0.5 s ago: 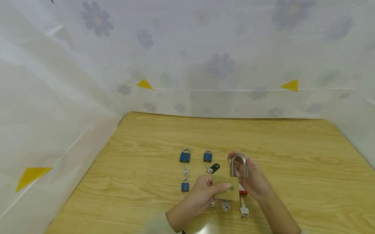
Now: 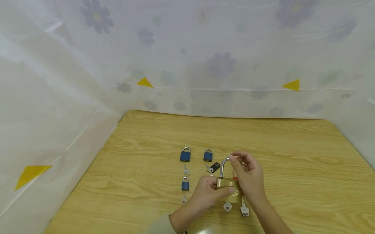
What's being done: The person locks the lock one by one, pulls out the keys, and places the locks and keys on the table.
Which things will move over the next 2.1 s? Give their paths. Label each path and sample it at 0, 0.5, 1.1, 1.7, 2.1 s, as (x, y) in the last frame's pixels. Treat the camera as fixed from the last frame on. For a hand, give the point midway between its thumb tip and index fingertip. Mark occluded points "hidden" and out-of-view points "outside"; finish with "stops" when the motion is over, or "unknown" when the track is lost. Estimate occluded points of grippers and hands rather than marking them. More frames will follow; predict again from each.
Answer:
large brass padlock: (229, 187) (229, 189) (229, 191) (227, 192) (219, 182)
silver key of the brass padlock: (227, 207) (227, 209) (227, 212) (225, 212) (220, 202)
left hand: (234, 189) (235, 192) (235, 194) (232, 193) (226, 181)
right hand: (231, 157) (236, 162) (236, 168) (233, 169) (237, 165)

